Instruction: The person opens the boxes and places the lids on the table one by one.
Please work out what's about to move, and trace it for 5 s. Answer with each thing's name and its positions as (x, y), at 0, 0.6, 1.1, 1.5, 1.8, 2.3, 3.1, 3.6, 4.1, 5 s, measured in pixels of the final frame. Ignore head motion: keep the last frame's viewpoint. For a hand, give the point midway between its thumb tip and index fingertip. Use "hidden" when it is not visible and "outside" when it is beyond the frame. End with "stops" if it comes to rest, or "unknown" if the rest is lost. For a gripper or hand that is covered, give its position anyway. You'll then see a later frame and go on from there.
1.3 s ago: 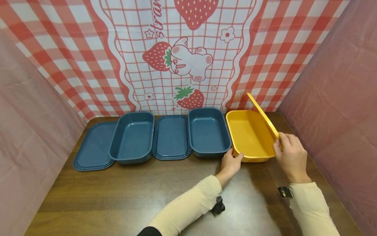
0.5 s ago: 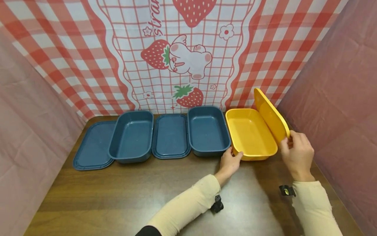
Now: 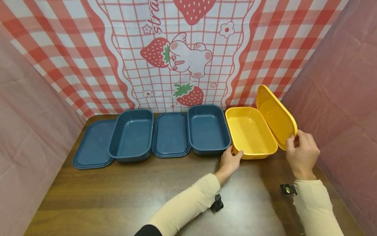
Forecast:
yellow plastic lid: (276, 117) (279, 118) (278, 123) (280, 124) (282, 124) (285, 125) (286, 127) (288, 129) (289, 131) (288, 134)
right hand: (297, 133) (298, 134) (296, 139) (299, 139) (301, 139) (303, 140) (303, 145) (303, 148) (304, 153) (302, 157)

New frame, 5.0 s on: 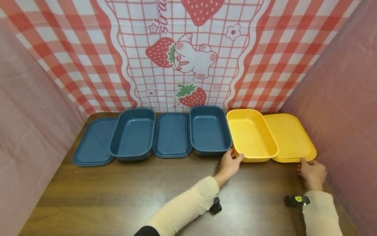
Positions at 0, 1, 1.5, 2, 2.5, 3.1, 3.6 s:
right hand: (303, 161) (301, 166) (299, 166) (298, 164) (293, 161) (291, 161) (290, 157)

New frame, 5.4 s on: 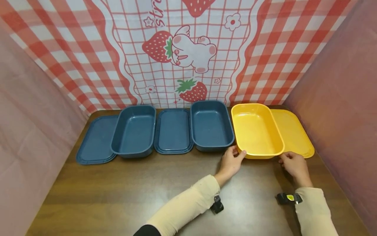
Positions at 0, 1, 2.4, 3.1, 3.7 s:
right hand: (283, 156) (287, 141) (282, 141) (281, 139) unknown

